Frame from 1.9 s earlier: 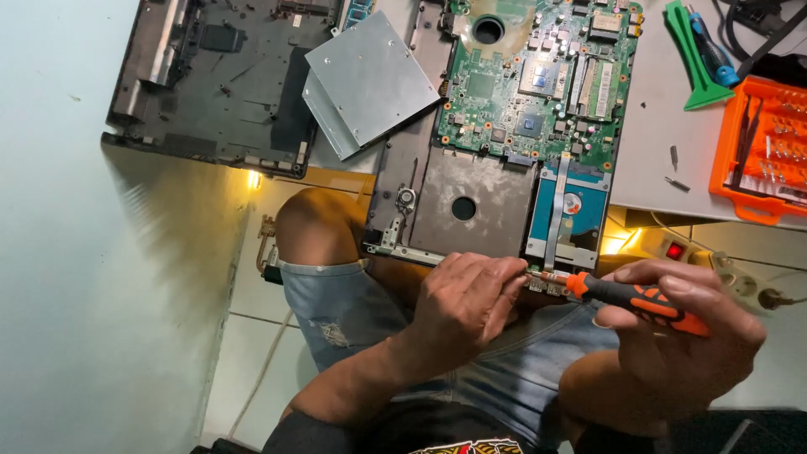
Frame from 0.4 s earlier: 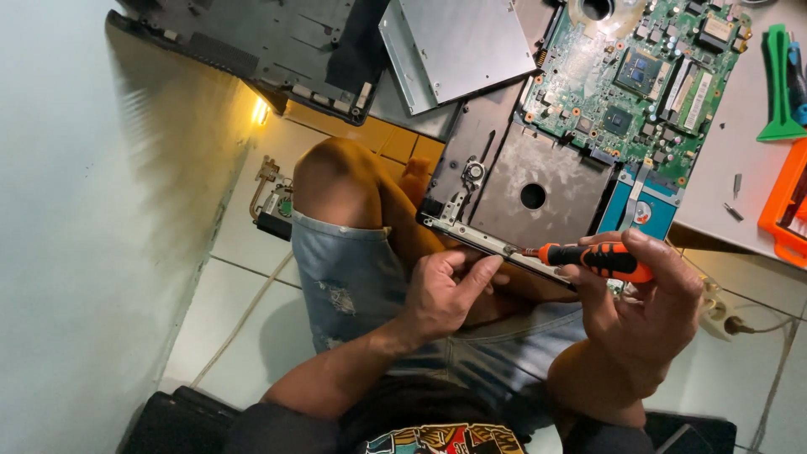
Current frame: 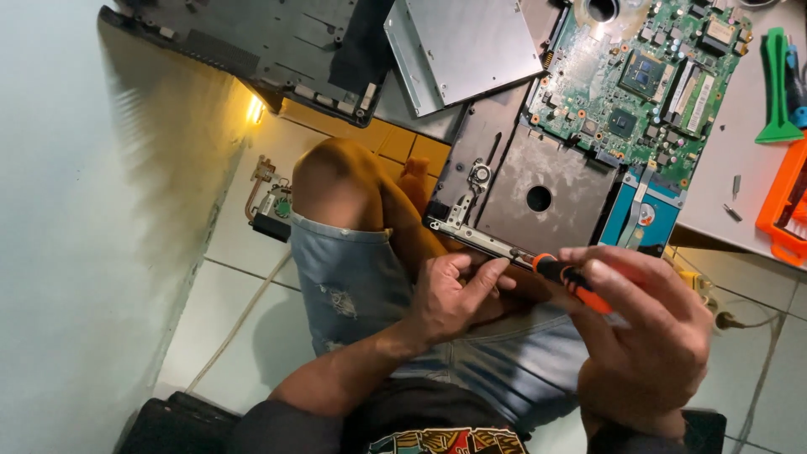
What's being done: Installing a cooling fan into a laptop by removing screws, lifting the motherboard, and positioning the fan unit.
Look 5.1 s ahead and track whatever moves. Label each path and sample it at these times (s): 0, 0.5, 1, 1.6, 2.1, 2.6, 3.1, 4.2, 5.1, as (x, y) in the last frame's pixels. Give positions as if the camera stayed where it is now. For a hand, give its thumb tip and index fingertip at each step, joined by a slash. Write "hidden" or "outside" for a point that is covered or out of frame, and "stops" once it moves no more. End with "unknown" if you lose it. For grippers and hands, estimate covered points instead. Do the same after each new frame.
orange and black screwdriver: (567, 277) (575, 282) (581, 279) (587, 281) (577, 282) (568, 278) (572, 283) (563, 269) (561, 263)
left hand: (501, 271)/(506, 283) (506, 278)/(514, 290) (508, 279)/(518, 292) (514, 274)/(520, 290) (515, 275)/(521, 296) (513, 275)/(520, 292) (515, 275)/(522, 292) (465, 259)/(453, 244) (478, 249)/(478, 228)
right hand: (559, 295)/(580, 271) (561, 309)/(599, 260) (560, 310)/(611, 253) (568, 308)/(603, 262) (582, 310)/(591, 265) (571, 302)/(588, 274) (568, 303)/(601, 274) (563, 291)/(597, 273) (558, 290)/(590, 277)

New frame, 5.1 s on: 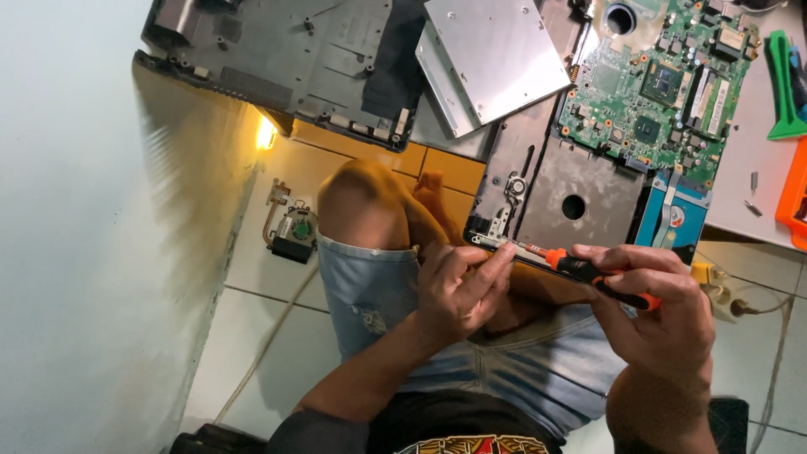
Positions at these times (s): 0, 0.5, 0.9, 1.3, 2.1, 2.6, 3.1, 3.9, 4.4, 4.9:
orange and black screwdriver: (590, 272) (615, 267) (607, 273) (599, 273) (619, 287) (608, 293) (605, 287) (583, 267) (572, 270) (565, 270)
left hand: (504, 262)/(509, 242) (510, 259)/(516, 242) (509, 255)/(508, 242) (509, 256)/(506, 244) (516, 283)/(514, 266) (516, 278)/(518, 263) (519, 283)/(503, 250) (494, 265)/(474, 221) stops
right hand: (586, 299)/(623, 285) (607, 279)/(682, 266) (600, 289)/(670, 269) (591, 287)/(659, 266) (608, 300)/(688, 279) (595, 312)/(674, 285) (589, 301)/(681, 279) (572, 286)/(630, 261) (561, 295)/(611, 260) (564, 292)/(599, 256)

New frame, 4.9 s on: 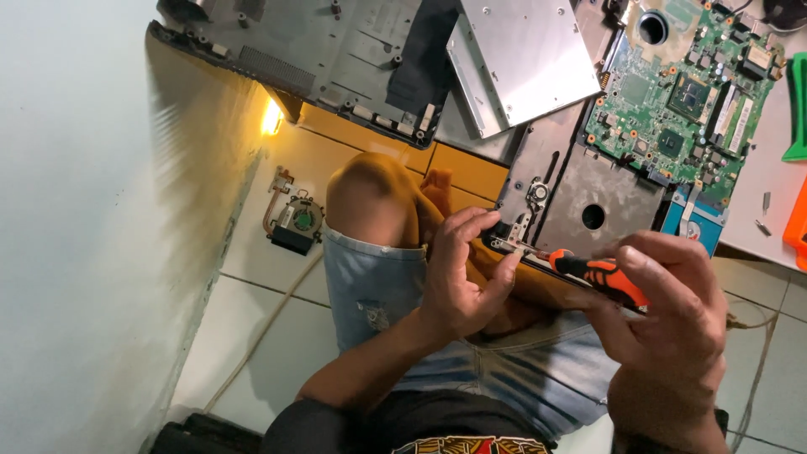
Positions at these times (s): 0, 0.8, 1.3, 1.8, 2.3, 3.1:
right hand: (581, 293)/(628, 260) (577, 296)/(620, 255) (576, 290)/(606, 247) (567, 288)/(608, 226) (565, 284)/(604, 227) (580, 291)/(604, 236)

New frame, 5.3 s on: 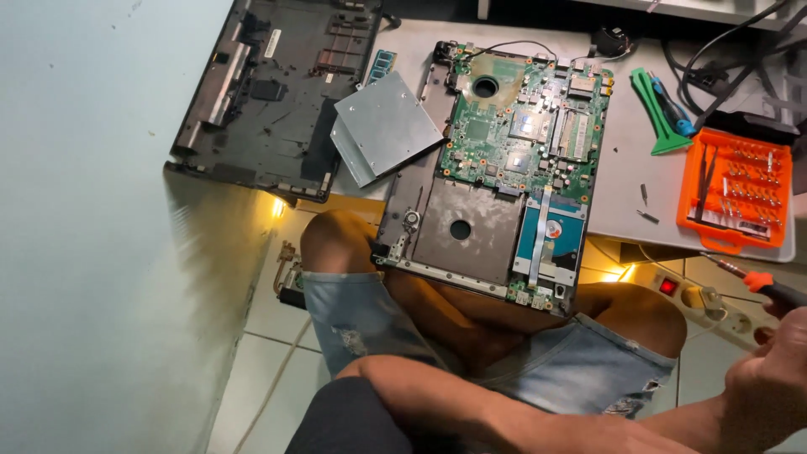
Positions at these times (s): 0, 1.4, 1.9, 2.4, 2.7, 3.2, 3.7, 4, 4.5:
orange and black screwdriver: (769, 288) (678, 181) (682, 186) (688, 196) (687, 223) (679, 278) (636, 319) (629, 321) (626, 319)
tiny dark screw: hidden (622, 154) (622, 160) (624, 167) (605, 188) (578, 256) hidden hidden hidden
right hand: (796, 301)/(786, 291) (672, 192)/(726, 178) (677, 196)/(729, 184) (681, 207)/(739, 196) (672, 239)/(754, 229) (698, 308)/(762, 285) (653, 345)/(716, 320) (674, 353)/(712, 319) (641, 345)/(704, 317)

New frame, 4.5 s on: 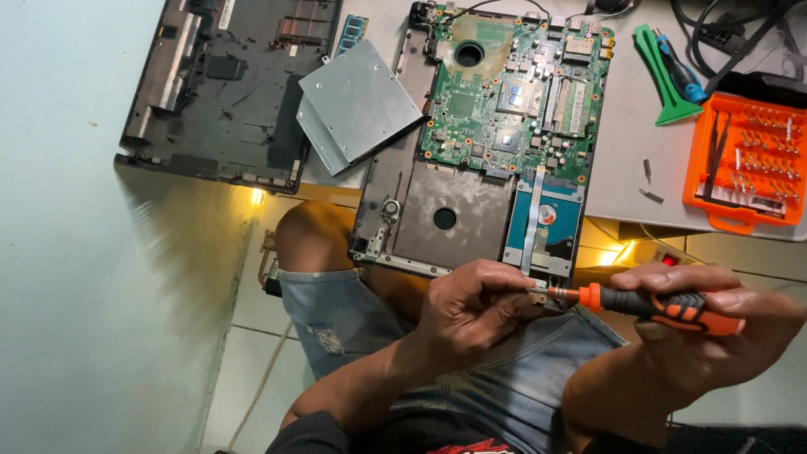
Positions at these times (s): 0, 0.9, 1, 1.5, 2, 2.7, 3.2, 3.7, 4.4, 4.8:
orange and black screwdriver: (638, 304) (631, 311) (622, 308) (623, 306) (662, 324) (701, 327) (705, 318) (710, 310) (766, 243) (776, 191)
left hand: (525, 305)/(527, 289) (523, 305)/(526, 286) (521, 297)/(523, 279) (520, 293)/(529, 271) (515, 296)/(513, 270) (471, 335)/(480, 336) (499, 342)/(512, 318) (423, 286)/(436, 281) (424, 295)/(430, 288) unknown
right hand: (653, 332)/(728, 302) (648, 336)/(715, 301) (639, 337)/(698, 304) (613, 340)/(702, 269) (671, 346)/(692, 301) (719, 330)/(705, 318) unknown

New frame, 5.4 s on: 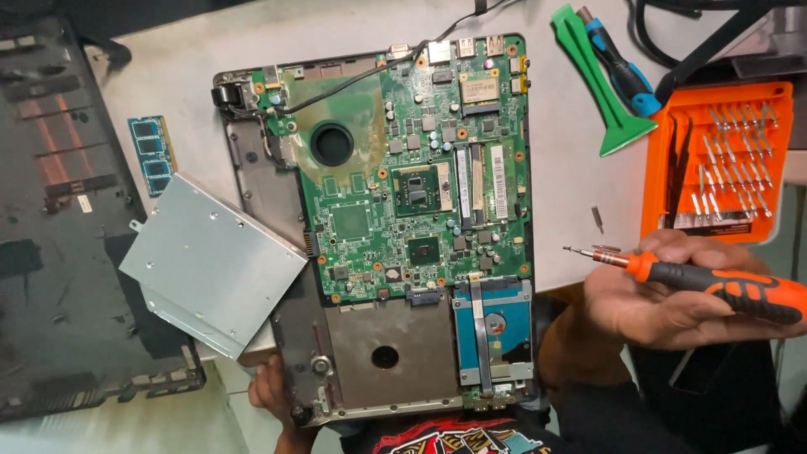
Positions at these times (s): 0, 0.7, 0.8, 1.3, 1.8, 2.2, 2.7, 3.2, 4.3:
orange and black screwdriver: (687, 279) (636, 298) (631, 296) (617, 305) (606, 306) (602, 297) (590, 312) (614, 316) (731, 359)
left hand: (306, 361)/(276, 359) (317, 364)/(305, 359) (316, 364)/(305, 361) (328, 378)/(311, 366) (330, 383)/(313, 365) (328, 377)/(317, 361) (330, 367)/(319, 353) (341, 371)/(320, 352) unknown
right hand: (721, 304)/outside (627, 314)/(750, 309) (622, 315)/(747, 316) (601, 334)/(692, 323) (607, 344)/(685, 327) (611, 341)/(666, 315) (592, 352)/(643, 340) (594, 349)/(667, 320) (666, 365)/(714, 372)

